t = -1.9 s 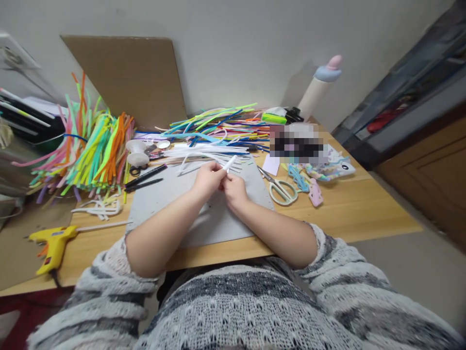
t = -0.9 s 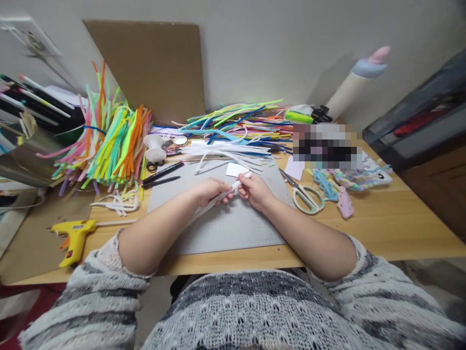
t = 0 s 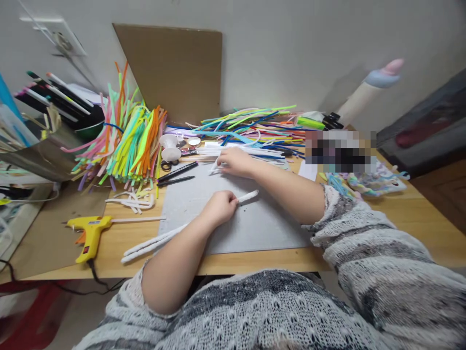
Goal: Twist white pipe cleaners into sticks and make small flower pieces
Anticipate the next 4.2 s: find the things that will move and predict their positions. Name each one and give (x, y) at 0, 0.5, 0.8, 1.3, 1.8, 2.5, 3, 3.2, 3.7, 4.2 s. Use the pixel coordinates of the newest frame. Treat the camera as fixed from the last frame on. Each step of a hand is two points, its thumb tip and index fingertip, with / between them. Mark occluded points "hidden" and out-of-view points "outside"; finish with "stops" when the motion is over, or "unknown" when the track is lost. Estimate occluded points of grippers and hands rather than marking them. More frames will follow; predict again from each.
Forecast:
wrapped white pipe cleaner bundle: (186, 228) (238, 197) (237, 195) (238, 200) (197, 216) (196, 217) (197, 219) (196, 217) (191, 218) (181, 215)
long white pipe cleaner: (216, 170) (239, 114) (311, 148) (293, 189) (277, 195) (307, 189) (297, 189) (297, 191) (263, 202) (247, 201)
left hand: (237, 201)/(238, 207) (236, 199)/(235, 206) (237, 200)/(236, 206) (237, 198)/(236, 204) (247, 207)/(248, 209) (247, 208)/(251, 206) (246, 210)/(249, 204) (248, 207)/(248, 207) (245, 208)/(245, 215) (232, 196)/(232, 198)
right hand: (222, 170)/(220, 168) (232, 104)/(227, 104) (241, 155)/(232, 153) (253, 192)/(247, 192) (265, 195)/(259, 197) (263, 201)/(257, 203) (254, 207)/(251, 209) (251, 208)/(248, 206) (268, 194)/(259, 198) (255, 207)/(248, 206)

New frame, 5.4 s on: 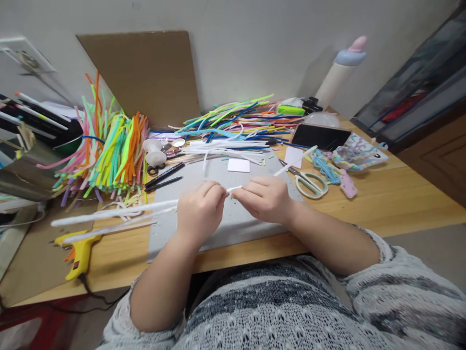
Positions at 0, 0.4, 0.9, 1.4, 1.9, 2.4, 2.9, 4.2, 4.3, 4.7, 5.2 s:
wrapped white pipe cleaner bundle: (171, 205) (179, 200) (168, 211) (184, 193) (173, 210) (238, 170) (235, 193) (221, 221) (222, 221) (219, 226) (217, 225)
long white pipe cleaner: (281, 171) (241, 199) (275, 184) (241, 200) (231, 185) (239, 189) (265, 209) stops
left hand: (225, 193)/(224, 196) (234, 204)/(236, 204) (222, 188)/(217, 190) (236, 203)/(235, 204) (227, 183)/(227, 181) (241, 175)/(236, 183) (242, 195)/(237, 199) (241, 193)/(234, 199) (241, 194)/(234, 199) (241, 198)/(234, 202) (238, 194)/(232, 199)
right hand: (236, 197)/(233, 198) (241, 200)/(238, 203) (234, 199)/(233, 203) (240, 197)/(237, 199) (234, 194)/(229, 197) (242, 178)/(239, 187) (236, 179)/(240, 186) (240, 171)/(235, 174) (243, 165)/(235, 172) (240, 173)/(238, 176) (243, 165)/(238, 175)

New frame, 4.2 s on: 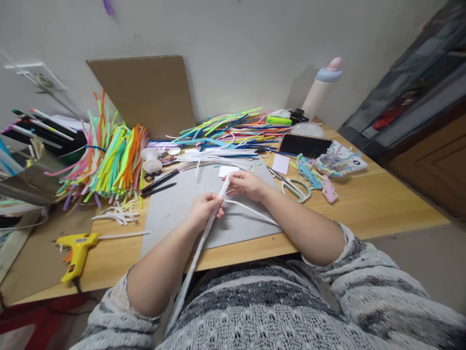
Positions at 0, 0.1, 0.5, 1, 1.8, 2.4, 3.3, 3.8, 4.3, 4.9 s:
wrapped white pipe cleaner bundle: (209, 224) (209, 224) (207, 229) (205, 228) (203, 229) (204, 232) (201, 228) (200, 231) (214, 192) (224, 211)
long white pipe cleaner: (252, 211) (252, 212) (250, 214) (250, 212) (242, 206) (259, 217) (219, 202) (219, 192) (220, 195) (267, 155)
left hand: (227, 198)/(221, 203) (227, 198)/(222, 204) (227, 202)/(222, 206) (225, 199)/(219, 204) (219, 197)/(218, 203) (224, 202)/(220, 207) (221, 192)/(216, 199) (219, 195)/(212, 198) (219, 195)/(211, 199) (228, 212)/(219, 218)
right hand: (227, 177)/(223, 180) (230, 172)/(223, 179) (227, 180)/(226, 182) (231, 172)/(226, 181) (226, 175)/(225, 179) (228, 178)/(227, 180) (218, 199)/(219, 202) (219, 193)/(223, 195) (223, 196)/(222, 198) (235, 205)/(244, 210)

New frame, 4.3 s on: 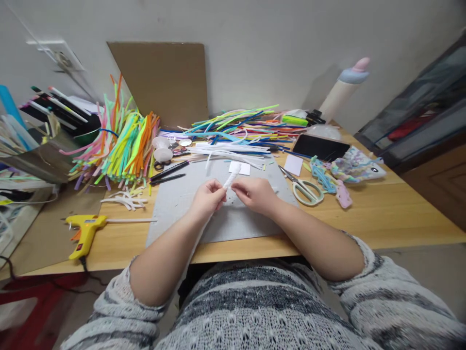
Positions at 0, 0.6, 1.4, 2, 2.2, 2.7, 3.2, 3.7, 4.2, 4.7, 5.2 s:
wrapped white pipe cleaner bundle: (226, 185) (238, 203) (241, 223) (229, 200) (229, 198) (240, 221) (228, 201) (226, 214) (230, 200) (229, 204) (215, 220)
long white pipe cleaner: (232, 189) (291, 148) (293, 158) (234, 206) (234, 208) (237, 216) (231, 209) (254, 238) (253, 227) (253, 225) (259, 236)
left hand: (231, 188)/(222, 191) (243, 205)/(233, 210) (238, 231)/(234, 237) (232, 205)/(223, 210) (229, 204)/(223, 211) (231, 227)/(230, 230) (234, 206)/(228, 210) (230, 217)/(223, 222) (233, 203)/(227, 210) (233, 206)/(229, 215) (229, 205)/(226, 212)
right hand: (235, 190)/(232, 192) (252, 198)/(260, 204) (247, 213)/(248, 218) (237, 215)/(235, 220) (245, 215)/(243, 219) (238, 220)/(238, 219) (232, 215)/(227, 219) (245, 188)/(237, 193) (247, 176)/(239, 182) (244, 182)/(241, 188) (238, 187)/(234, 187)

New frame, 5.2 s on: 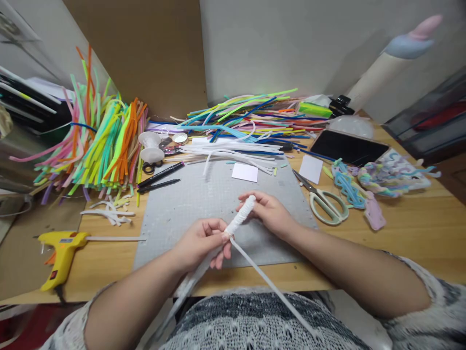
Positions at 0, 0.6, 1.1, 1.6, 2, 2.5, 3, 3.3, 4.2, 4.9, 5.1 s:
wrapped white pipe cleaner bundle: (215, 252) (177, 274) (169, 285) (180, 270) (186, 257) (190, 255) (190, 258) (189, 259) (174, 281) (196, 258) (198, 257)
long white pipe cleaner: (273, 287) (225, 306) (226, 309) (243, 249) (217, 210) (227, 211) (222, 210) (220, 217) (210, 219) (211, 232) (212, 235)
short white pipe cleaner piece: hidden (113, 205) (115, 229) (185, 186) (201, 183) (225, 180) stops
left hand: (232, 236)/(228, 241) (200, 251)/(203, 256) (196, 255)/(204, 258) (208, 223)/(208, 227) (211, 208)/(208, 213) (215, 205)/(210, 209) (218, 212)/(214, 211) (218, 214)/(213, 215) (211, 215)/(207, 217) (216, 214)/(215, 221) (218, 216)/(218, 225)
right hand: (244, 203)/(238, 202) (123, 209)/(124, 211) (123, 218)/(125, 218) (190, 177)/(188, 176) (216, 207)/(212, 204) (233, 213)/(231, 189) (229, 214)/(228, 215) (227, 222)/(227, 224) (210, 217)/(213, 216) (214, 243)/(215, 247) (216, 247)/(217, 250)

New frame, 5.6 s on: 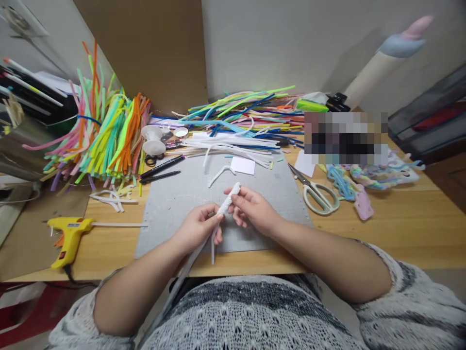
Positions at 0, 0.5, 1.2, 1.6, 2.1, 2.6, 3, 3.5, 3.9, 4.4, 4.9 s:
wrapped white pipe cleaner bundle: (202, 245) (207, 240) (199, 241) (192, 241) (191, 243) (193, 241) (194, 241) (194, 241) (191, 246) (196, 241) (195, 241)
long white pipe cleaner: (213, 245) (229, 242) (214, 248) (211, 245) (213, 246) (212, 246) (214, 245) (214, 245) (217, 247) stops
short white pipe cleaner piece: (222, 171) (222, 171) (221, 170) (212, 183) (223, 190) (225, 188) (224, 195) (221, 196) (219, 196) (223, 199) (225, 197)
left hand: (227, 214)/(223, 220) (221, 196)/(236, 212) (227, 201)/(230, 198) (215, 195)/(222, 198) (216, 192)/(219, 195) (215, 192)/(216, 195) (218, 195)/(218, 190) (221, 198)/(218, 195) (225, 201)/(223, 200) (221, 200)/(232, 208) (224, 203)/(231, 208)
right hand: (231, 195)/(229, 198) (231, 193)/(232, 198) (232, 171)/(229, 169) (216, 181)/(216, 183) (225, 192)/(226, 192) (225, 191)/(227, 193) (223, 195)/(222, 196) (224, 196)/(223, 198) (231, 193)/(223, 198) (233, 191)/(225, 199) (237, 187)/(228, 196)

